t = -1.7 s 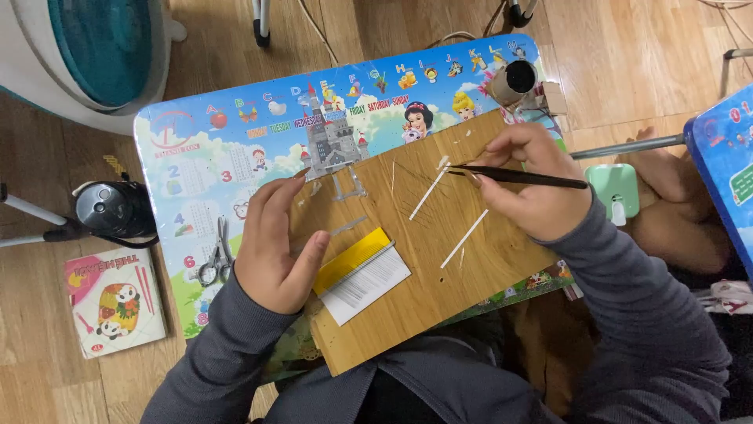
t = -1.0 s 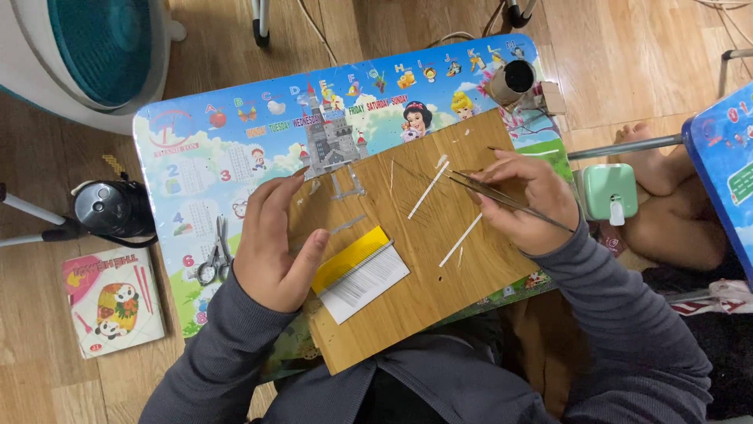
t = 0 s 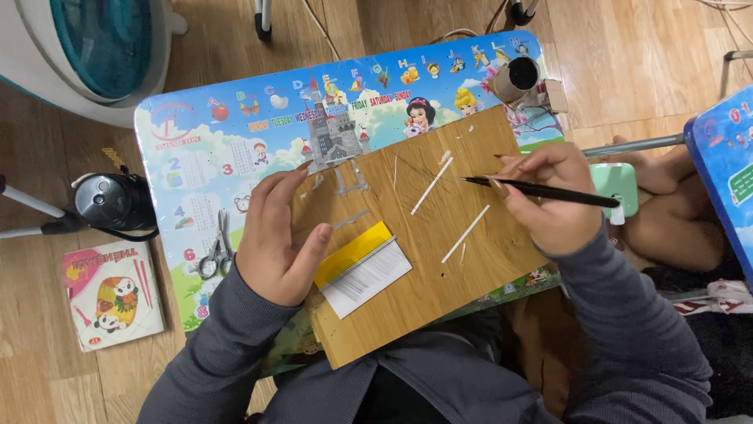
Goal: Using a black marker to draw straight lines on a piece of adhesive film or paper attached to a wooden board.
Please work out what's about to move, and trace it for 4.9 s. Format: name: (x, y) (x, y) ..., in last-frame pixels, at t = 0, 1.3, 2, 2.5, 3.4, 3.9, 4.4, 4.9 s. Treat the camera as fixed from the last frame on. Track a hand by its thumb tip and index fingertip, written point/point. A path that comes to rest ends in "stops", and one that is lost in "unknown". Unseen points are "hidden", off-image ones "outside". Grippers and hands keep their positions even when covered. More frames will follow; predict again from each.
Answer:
black tweezers: (541, 191) (446, 294) (445, 293) (446, 293) (442, 292) (440, 293) (479, 300) (520, 200)
wooden board: (419, 233) (386, 229) (386, 230) (386, 230) (390, 231) (394, 232) (401, 232) (418, 232)
left hand: (326, 227)/(304, 168) (320, 228)/(295, 174) (321, 228)/(296, 174) (320, 229)/(295, 173) (328, 254)/(304, 182) (344, 264)/(309, 184) (349, 253)/(300, 178) (331, 232)/(296, 171)
right hand: (501, 188)/(526, 173) (409, 292)/(428, 273) (409, 288)/(427, 269) (411, 290)/(429, 269) (407, 289)/(422, 269) (406, 290)/(423, 271) (439, 293)/(479, 275) (495, 198)/(518, 176)

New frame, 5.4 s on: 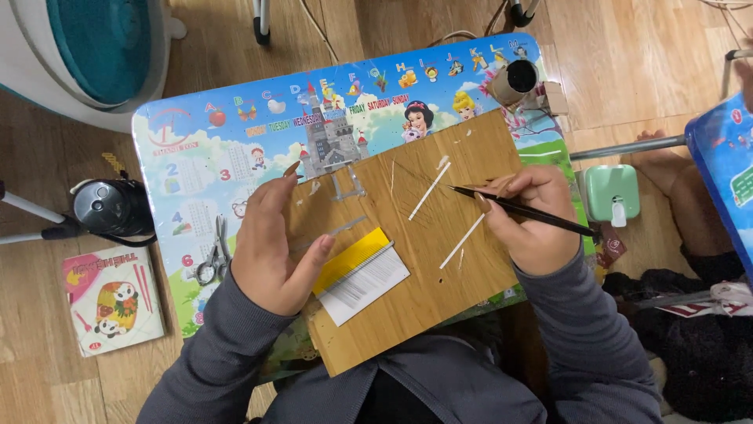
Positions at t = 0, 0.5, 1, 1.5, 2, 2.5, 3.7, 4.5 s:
black tweezers: (525, 211) (516, 242) (442, 306) (443, 308) (460, 302) (457, 304) (466, 276) (457, 284)
wooden board: (416, 240) (413, 240) (403, 239) (405, 237) (408, 238) (406, 240) stops
left hand: (326, 236)/(292, 176) (322, 237)/(288, 179) (306, 240)/(276, 179) (308, 240)/(279, 179) (330, 272)/(332, 256) (350, 285)/(346, 277) (354, 249)/(360, 241) (280, 243)/(265, 211)
right hand: (491, 207)/(517, 189) (479, 234)/(509, 217) (411, 297)/(431, 285) (411, 297)/(432, 286) (429, 295)/(466, 286) (421, 295)/(461, 283) (430, 274)/(453, 249) (421, 277)/(440, 255)

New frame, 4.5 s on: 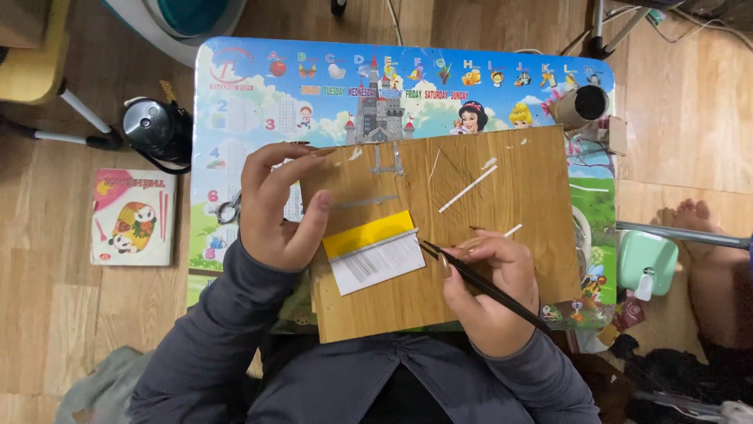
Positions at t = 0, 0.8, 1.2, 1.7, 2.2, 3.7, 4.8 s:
black tweezers: (486, 287) (491, 284) (490, 284) (490, 283) (466, 296) (463, 302) (466, 304)
left hand: (324, 197)/(320, 161) (320, 199)/(315, 165) (320, 198)/(318, 164) (320, 199)/(317, 165) (351, 184)/(342, 123) (343, 198)/(347, 138) (369, 239)/(363, 149)
right hand: (449, 272)/(476, 254) (457, 270)/(488, 256) (459, 272)/(488, 255) (459, 272)/(488, 257) (429, 284)/(460, 269) (432, 293)/(453, 281) (429, 290)/(452, 278)

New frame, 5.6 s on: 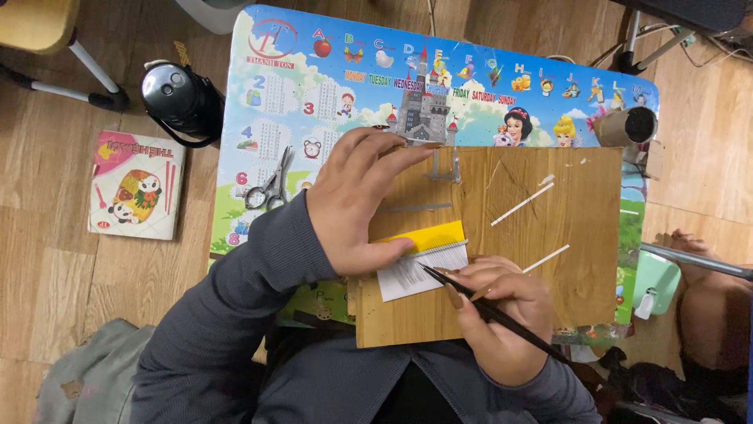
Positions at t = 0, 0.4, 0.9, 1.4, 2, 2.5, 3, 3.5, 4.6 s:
black tweezers: (494, 313) (487, 311) (485, 311) (485, 311) (490, 313) (628, 275) (606, 254) (608, 251) (525, 305)
left hand: (403, 243)/(422, 148) (400, 232)/(419, 149) (402, 231)/(419, 148) (401, 231)/(418, 147) (401, 231)/(421, 146) (414, 209)/(432, 142) (406, 207)/(423, 142) stops
right hand: (459, 303)/(489, 296) (448, 302)/(480, 298) (445, 300)/(477, 300) (448, 303)/(479, 301) (451, 302)/(483, 300) (592, 257)/(642, 246) (574, 246)/(613, 232) (575, 239)/(611, 231) (484, 291)/(528, 279)

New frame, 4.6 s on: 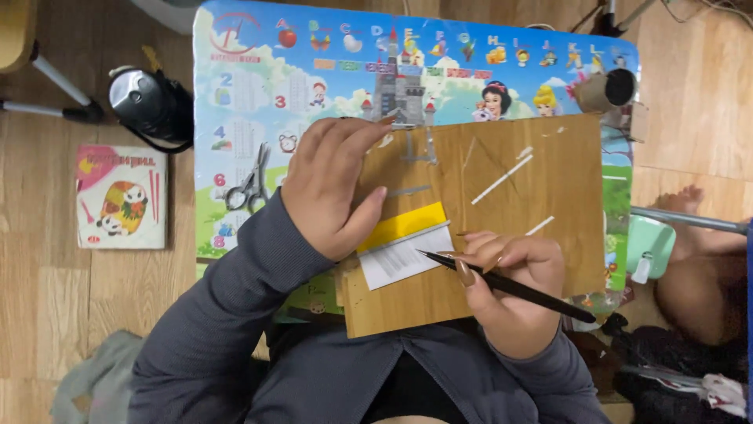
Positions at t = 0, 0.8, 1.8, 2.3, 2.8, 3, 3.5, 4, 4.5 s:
black tweezers: (507, 286) (495, 293) (492, 296) stops
left hand: (378, 194)/(384, 126) (376, 198)/(380, 128) (375, 198)/(379, 128) (375, 198)/(379, 127) (375, 198)/(379, 127) (376, 199)/(380, 129) (376, 198)/(378, 129) (385, 214)/(383, 131) (400, 236)/(393, 137)
right hand: (466, 275)/(508, 260) (454, 282)/(488, 268) (449, 281)/(481, 276) (447, 285)/(477, 280) (448, 285)/(482, 276) (448, 283)/(481, 278) (451, 288)/(477, 280) stops

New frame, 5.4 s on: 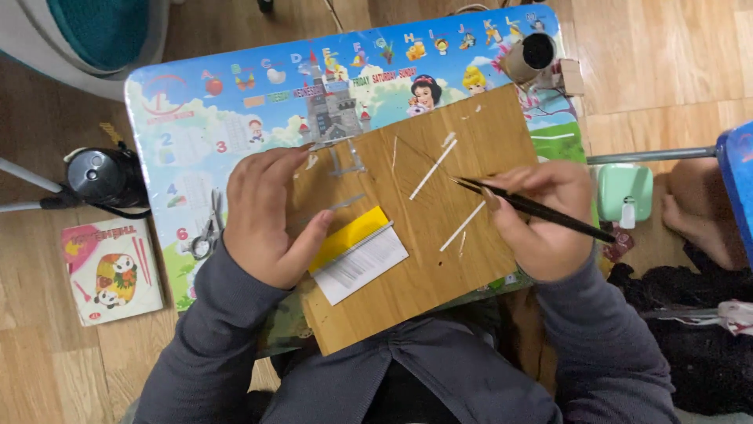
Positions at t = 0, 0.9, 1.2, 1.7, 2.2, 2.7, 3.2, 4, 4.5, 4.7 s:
black tweezers: (535, 210) (502, 153) (520, 159) (529, 155) (537, 153) (526, 159) (525, 157) (535, 173) (525, 195) (524, 196)
right hand: (500, 202)/(534, 179) (467, 157)/(487, 132) (485, 158)/(503, 135) (491, 154)/(514, 125) (502, 149)/(524, 119) (488, 154)/(511, 123) (487, 152)/(512, 129) (494, 167)/(525, 139) (489, 188)/(519, 167) (489, 189)/(516, 166)

